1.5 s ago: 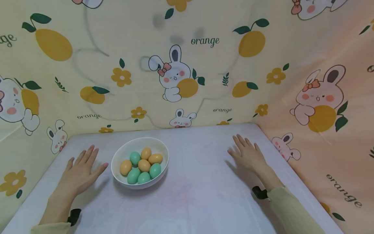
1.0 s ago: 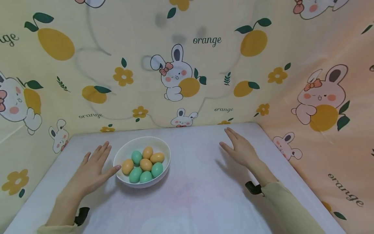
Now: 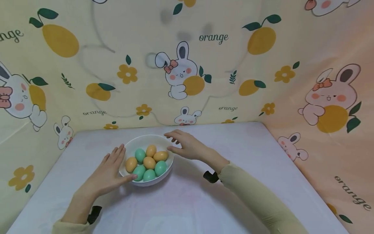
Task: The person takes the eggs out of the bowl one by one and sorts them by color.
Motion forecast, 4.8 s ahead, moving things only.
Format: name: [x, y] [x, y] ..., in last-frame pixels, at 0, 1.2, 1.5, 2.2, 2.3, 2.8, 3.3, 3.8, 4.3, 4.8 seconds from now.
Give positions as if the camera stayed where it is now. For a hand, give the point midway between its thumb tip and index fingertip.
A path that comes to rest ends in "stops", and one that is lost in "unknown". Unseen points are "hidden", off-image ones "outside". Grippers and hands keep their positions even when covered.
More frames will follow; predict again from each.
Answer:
orange egg: [150, 162] [148, 163] [146, 164] [145, 163] [145, 162] [143, 156] [157, 144] [181, 136] [193, 140] [198, 143]
right hand: [170, 143] [150, 163] [149, 164] [148, 162] [148, 161] [148, 155] [161, 144] [185, 136] [196, 139] [201, 142]

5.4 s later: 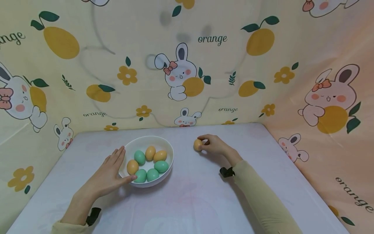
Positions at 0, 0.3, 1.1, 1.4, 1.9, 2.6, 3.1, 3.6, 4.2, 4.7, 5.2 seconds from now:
orange egg: [151, 153] [151, 153] [151, 153] [151, 153] [151, 153] [151, 153] [151, 153] [147, 155] [147, 155] [145, 153] [143, 150]
right hand: [201, 143] [201, 143] [193, 135] [183, 136] [165, 142] [151, 150] [150, 152] [150, 155] [150, 156] [149, 154] [147, 151]

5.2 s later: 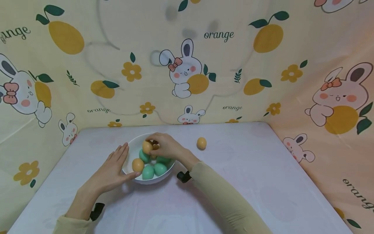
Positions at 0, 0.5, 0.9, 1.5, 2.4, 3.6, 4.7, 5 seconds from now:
orange egg: [147, 148] [151, 145] [159, 141] [180, 135] [209, 131] [212, 142] [210, 142] [208, 142]
right hand: [150, 148] [154, 145] [163, 142] [184, 136] [213, 131] [215, 141] [216, 139] [213, 135]

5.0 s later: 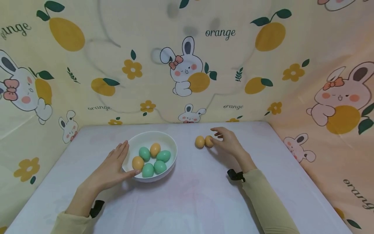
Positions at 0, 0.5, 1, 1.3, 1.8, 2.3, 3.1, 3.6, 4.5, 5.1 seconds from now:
orange egg: [155, 150] [155, 150] [155, 150] [155, 150] [155, 150] [154, 151] [154, 154] [153, 153] [154, 145] [168, 140]
right hand: [214, 135] [200, 134] [176, 137] [166, 140] [157, 146] [156, 151] [155, 155] [155, 154] [158, 147] [172, 141]

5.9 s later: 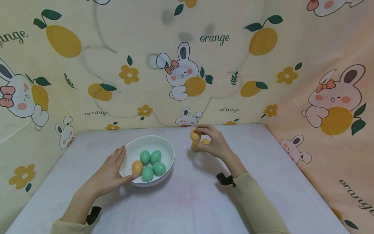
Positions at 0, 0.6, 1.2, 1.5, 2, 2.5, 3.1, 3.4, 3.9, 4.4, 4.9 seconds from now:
orange egg: [196, 135] [214, 134] [215, 141] [215, 144] stops
right hand: [200, 137] [218, 136] [219, 142] [220, 143] [219, 145] [219, 144] [217, 140] [209, 136] [187, 142] [164, 149] [149, 159]

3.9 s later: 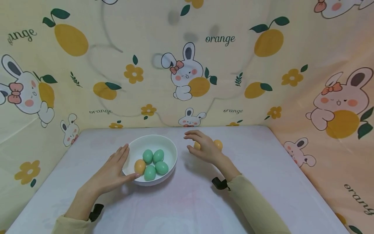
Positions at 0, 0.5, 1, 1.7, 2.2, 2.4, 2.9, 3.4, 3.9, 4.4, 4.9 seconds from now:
orange egg: [140, 167] [140, 167] [140, 167] [139, 167] [138, 167] [138, 167] [138, 165] [137, 160] [140, 153] [157, 146] [177, 139]
right hand: [190, 142] [167, 149] [152, 159] [141, 167] [140, 167] [140, 167] [141, 164] [141, 161] [144, 154] [161, 147] [181, 141]

